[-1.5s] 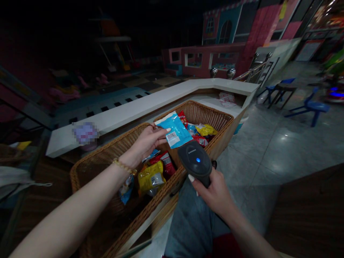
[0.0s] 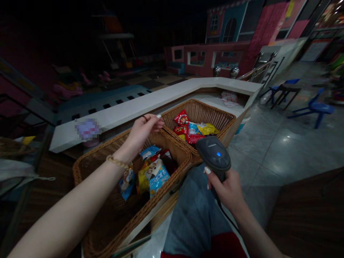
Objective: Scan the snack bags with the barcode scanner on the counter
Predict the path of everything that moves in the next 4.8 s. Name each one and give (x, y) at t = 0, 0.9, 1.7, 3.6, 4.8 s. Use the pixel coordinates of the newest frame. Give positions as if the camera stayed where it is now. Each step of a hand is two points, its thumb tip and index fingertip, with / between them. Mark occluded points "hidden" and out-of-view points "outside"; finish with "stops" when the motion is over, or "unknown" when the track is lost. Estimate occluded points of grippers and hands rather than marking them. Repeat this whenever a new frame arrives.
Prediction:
black handheld barcode scanner: (214, 156) (226, 154) (202, 161) hidden (204, 160)
red snack bag: (193, 139) (201, 137) (179, 128) hidden (164, 151)
yellow snack bag: (207, 129) (207, 129) (207, 129) (209, 128) (185, 130)
left hand: (162, 116)/(161, 120) (193, 145)/(197, 138) (168, 136)/(179, 122) (208, 132)/(203, 123) (175, 140)/(183, 120)
right hand: (205, 168)/(208, 178) (216, 164)/(217, 174) (197, 175)/(199, 181) unknown

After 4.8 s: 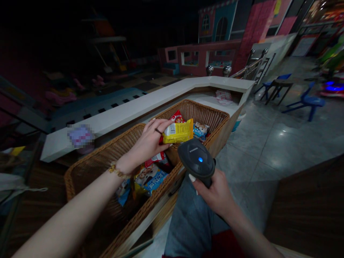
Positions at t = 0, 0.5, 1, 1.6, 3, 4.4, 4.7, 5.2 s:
black handheld barcode scanner: (197, 161) (199, 162) (211, 155) (220, 151) (199, 154) (198, 161) (199, 157) (201, 154)
yellow snack bag: (178, 132) (174, 130) (143, 151) hidden hidden hidden hidden hidden
yellow snack bag with cartoon face: (184, 142) (184, 142) (184, 142) (184, 142) (177, 130) (175, 131) (173, 128) (171, 125)
left hand: (169, 143)/(175, 121) (165, 141)/(169, 120) (136, 148)/(140, 133) (176, 141)/(185, 135) (181, 142)/(172, 118) (180, 143)/(175, 119) (177, 143)/(173, 116) (175, 142)/(171, 116)
right hand: (192, 177)/(195, 183) (194, 176)/(195, 182) (205, 169)/(209, 179) (213, 163)/(216, 175) (197, 167)/(196, 168) (197, 177)/(199, 180) (195, 174)/(198, 178) (197, 170)/(201, 175)

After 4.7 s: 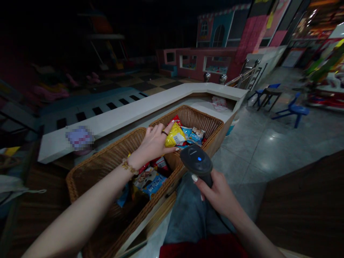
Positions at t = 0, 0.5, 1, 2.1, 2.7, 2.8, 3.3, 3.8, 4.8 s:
black handheld barcode scanner: (197, 161) (199, 158) (209, 153) (194, 153) (186, 153) (186, 152) (185, 149) (182, 147) (179, 138)
yellow snack bag with cartoon face: (175, 135) (175, 134) (160, 169) stops
red snack bag: (175, 135) (175, 135) (175, 135) (167, 130) (165, 132) (165, 132) (165, 131) (164, 132) (159, 132)
left hand: (176, 147)/(173, 122) (174, 146)/(171, 122) (162, 136)/(154, 135) (156, 134)/(156, 142) (153, 136)/(156, 141) (153, 137)/(156, 141) (154, 136)/(157, 140) (152, 136)/(154, 142) (155, 138)/(150, 130)
right hand: (194, 177)/(195, 180) (195, 173)/(199, 177) (203, 166)/(206, 171) (192, 168)/(194, 169) (183, 166)/(186, 169) (183, 167)/(187, 171) (183, 164)/(187, 167) (180, 160)/(183, 163) (175, 149)/(177, 150)

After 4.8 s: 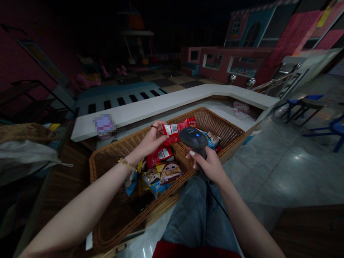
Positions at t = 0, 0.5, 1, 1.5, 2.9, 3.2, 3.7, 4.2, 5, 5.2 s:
black handheld barcode scanner: (194, 141) (192, 144) (192, 144) (192, 144) (213, 137) (220, 134) (221, 134) (220, 136) (198, 157) (197, 158)
red snack bag: (175, 131) (172, 135) (174, 133) (176, 128) (167, 165) stops
light blue snack bag: (202, 135) (202, 135) (202, 135) (202, 135) (202, 135) (202, 135) (201, 133) (200, 131) (179, 128) (177, 128)
left hand: (170, 137)/(167, 127) (171, 130)/(169, 129) (169, 131)/(171, 131) (173, 136)/(174, 124) (180, 136)/(183, 133) (191, 140)/(193, 136) unknown
right hand: (189, 152)/(189, 153) (187, 156)/(187, 155) (188, 158)/(188, 157) (188, 157)/(188, 157) (206, 144)/(206, 146) (213, 140)/(210, 142) (216, 140)/(213, 145) (214, 143)/(211, 146) (192, 171)/(193, 171) unknown

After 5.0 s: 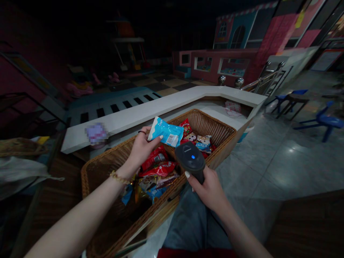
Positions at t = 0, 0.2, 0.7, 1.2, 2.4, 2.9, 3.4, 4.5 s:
black handheld barcode scanner: (191, 159) (191, 160) (189, 161) (202, 154) (231, 148) (228, 149) (229, 148) (196, 158)
light blue snack bag: (167, 133) (165, 133) (166, 134) (153, 145) hidden hidden hidden (149, 160)
light blue snack bag: (203, 143) (203, 143) (203, 143) (203, 143) (209, 142) (207, 142) (205, 140) (170, 132)
left hand: (164, 137)/(156, 131) (164, 138)/(157, 132) (163, 139)/(157, 133) (146, 126)/(147, 130) (201, 153)/(202, 148) (199, 144)/(201, 146) (200, 140)/(200, 142) (162, 137)/(161, 131)

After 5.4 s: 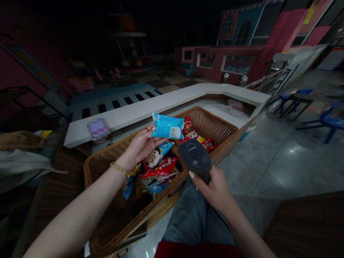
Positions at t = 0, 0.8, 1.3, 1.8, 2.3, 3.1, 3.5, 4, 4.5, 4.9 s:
black handheld barcode scanner: (195, 158) (217, 150) (225, 146) (222, 146) (218, 149) (197, 159) (193, 161) (191, 161) (191, 161) (207, 152)
light blue snack bag: (168, 127) (129, 175) stops
red snack bag: (187, 125) (187, 125) (187, 125) (188, 126) (187, 120) (170, 133) (170, 132) (170, 132) (169, 131) (145, 153)
left hand: (158, 130)/(158, 127) (163, 155)/(161, 158) (183, 126)/(185, 121) (185, 124)/(186, 124) (177, 120)/(181, 119) (167, 134)/(158, 129) (166, 134)/(157, 128) (166, 134)/(157, 128) (163, 133)/(156, 127) (138, 120)/(135, 116)
right hand: (193, 173)/(194, 177) (209, 163)/(212, 172) (216, 156)/(217, 163) (214, 156)/(215, 163) (211, 161)/(212, 168) (194, 173)/(197, 175) (192, 175)/(192, 176) (189, 176)/(188, 175) (191, 174)/(191, 175) (202, 165)/(205, 169)

